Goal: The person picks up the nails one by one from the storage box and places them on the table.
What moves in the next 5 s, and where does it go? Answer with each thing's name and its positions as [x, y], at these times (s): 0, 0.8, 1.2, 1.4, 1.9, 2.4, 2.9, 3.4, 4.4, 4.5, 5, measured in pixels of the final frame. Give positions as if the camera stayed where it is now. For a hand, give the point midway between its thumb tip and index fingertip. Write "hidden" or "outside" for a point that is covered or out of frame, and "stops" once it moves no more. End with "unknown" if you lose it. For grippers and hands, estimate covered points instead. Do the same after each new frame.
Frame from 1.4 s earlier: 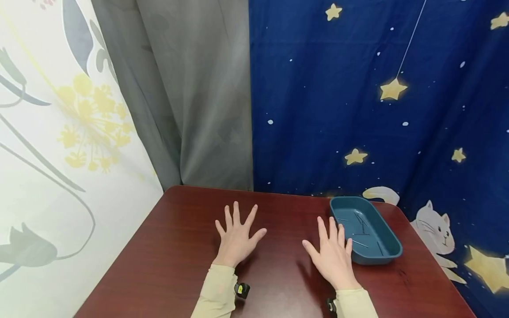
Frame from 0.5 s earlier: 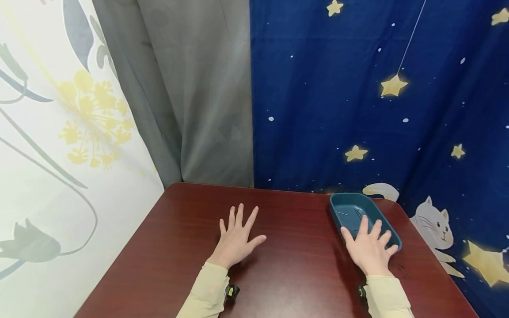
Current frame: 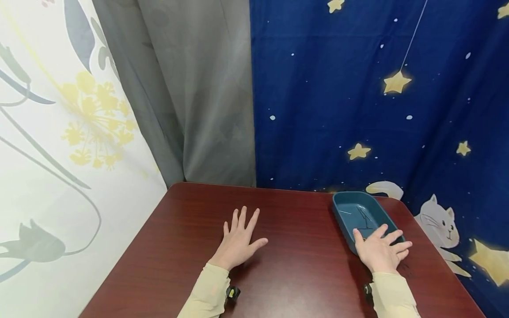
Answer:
teal plastic storage box: [368, 224] [357, 225] [346, 227] [342, 228] [330, 229] [315, 231] [306, 231] [297, 230] [287, 228] stops
right hand: [368, 228] [360, 230] [351, 232] [348, 233] [335, 234] [325, 236] [315, 235] unknown

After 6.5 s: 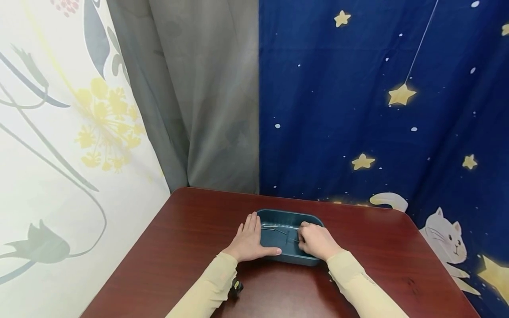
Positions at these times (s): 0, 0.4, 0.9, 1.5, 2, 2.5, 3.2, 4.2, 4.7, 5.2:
thin metal nail: [297, 244] [295, 236] [303, 230] [316, 227] [329, 235] [333, 246] [334, 254] stops
right hand: [298, 243] [300, 241] [308, 237] [321, 236] [336, 244] [338, 255] [335, 260] [329, 233] [305, 222] [289, 227]

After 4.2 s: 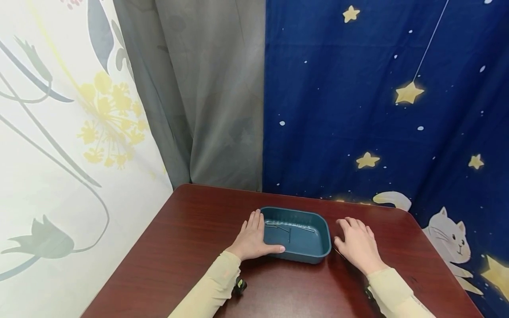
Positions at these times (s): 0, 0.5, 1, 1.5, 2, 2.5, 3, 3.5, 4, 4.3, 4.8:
thin metal nail: [290, 237] [290, 237] [290, 237] [290, 237] [290, 237] [292, 237] [293, 238] [294, 234] [297, 232] [301, 229] [311, 223]
right hand: [333, 231] [308, 220] [292, 224] [287, 231] [289, 234] [293, 238] [296, 239] [297, 237] [300, 235] [305, 233] [314, 228]

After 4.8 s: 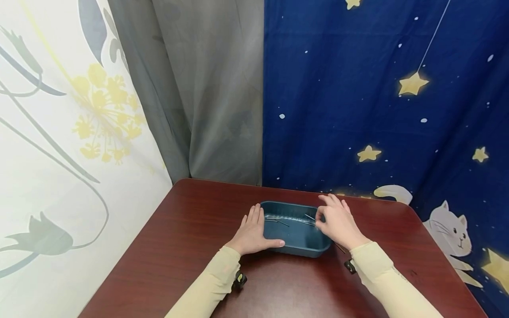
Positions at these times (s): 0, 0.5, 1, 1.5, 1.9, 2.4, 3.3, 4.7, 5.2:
thin metal nail: [311, 217] [324, 211] [335, 216] [339, 229] [340, 237] [341, 241] stops
right hand: [314, 222] [329, 217] [339, 223] [342, 235] [344, 243] [344, 246] [343, 242] [306, 227] [305, 227]

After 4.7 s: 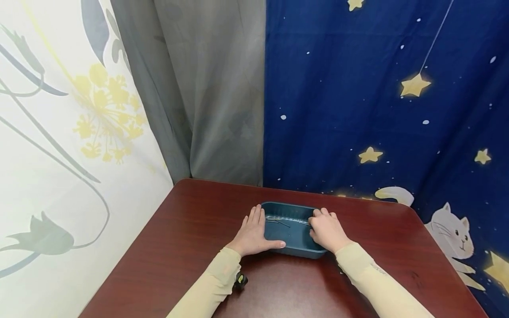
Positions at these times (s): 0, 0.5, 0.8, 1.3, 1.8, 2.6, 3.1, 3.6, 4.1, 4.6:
thin metal nail: [305, 223] hidden hidden hidden [305, 224] [309, 223] [316, 220] [329, 218] [338, 221] [346, 229]
right hand: [307, 229] [307, 228] [307, 227] [307, 228] [306, 231] [311, 228] [320, 226] [334, 226] [345, 229] [352, 236]

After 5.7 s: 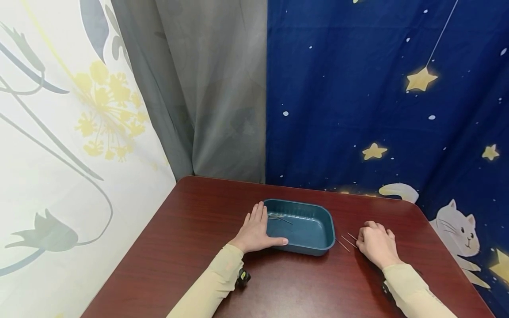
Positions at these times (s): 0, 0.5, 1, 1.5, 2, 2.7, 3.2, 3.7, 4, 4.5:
thin metal nail: hidden hidden hidden hidden hidden hidden [272, 220] [267, 215] [253, 209] [230, 216]
left hand: [271, 223] [272, 223] [275, 224] [270, 236] [264, 232] [263, 230] [264, 229] [258, 224] [243, 217] [221, 224]
right hand: [357, 244] [354, 241] [338, 225] [321, 220] [319, 221] stops

